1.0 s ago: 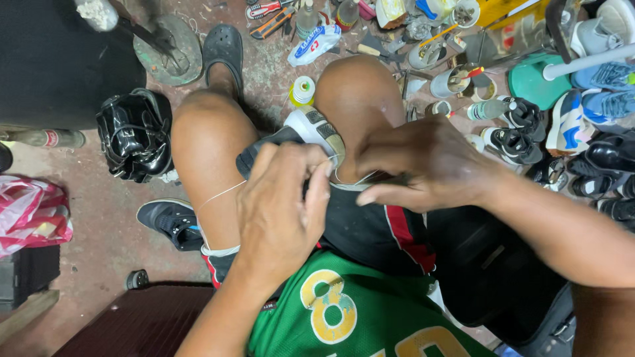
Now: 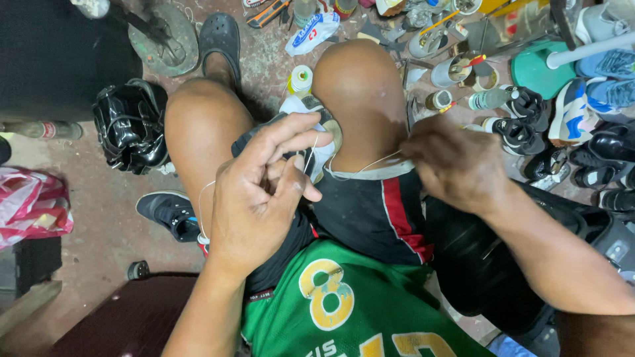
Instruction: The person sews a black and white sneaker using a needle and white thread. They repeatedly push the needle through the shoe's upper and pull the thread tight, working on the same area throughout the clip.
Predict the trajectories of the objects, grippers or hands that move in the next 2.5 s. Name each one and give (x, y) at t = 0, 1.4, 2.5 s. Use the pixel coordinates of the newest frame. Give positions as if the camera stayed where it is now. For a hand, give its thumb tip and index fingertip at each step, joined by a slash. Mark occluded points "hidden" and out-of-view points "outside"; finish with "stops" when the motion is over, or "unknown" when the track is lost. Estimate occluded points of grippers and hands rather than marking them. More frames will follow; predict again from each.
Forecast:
black and white sneaker: (293, 134) (282, 137) (280, 139)
white thread with needle: (377, 162) (334, 166) (368, 119)
left hand: (296, 165)/(307, 117) (344, 199)/(312, 94) (369, 215)/(300, 84)
right hand: (419, 149)/(410, 143) (337, 178)/(347, 171) (530, 77)/(520, 61)

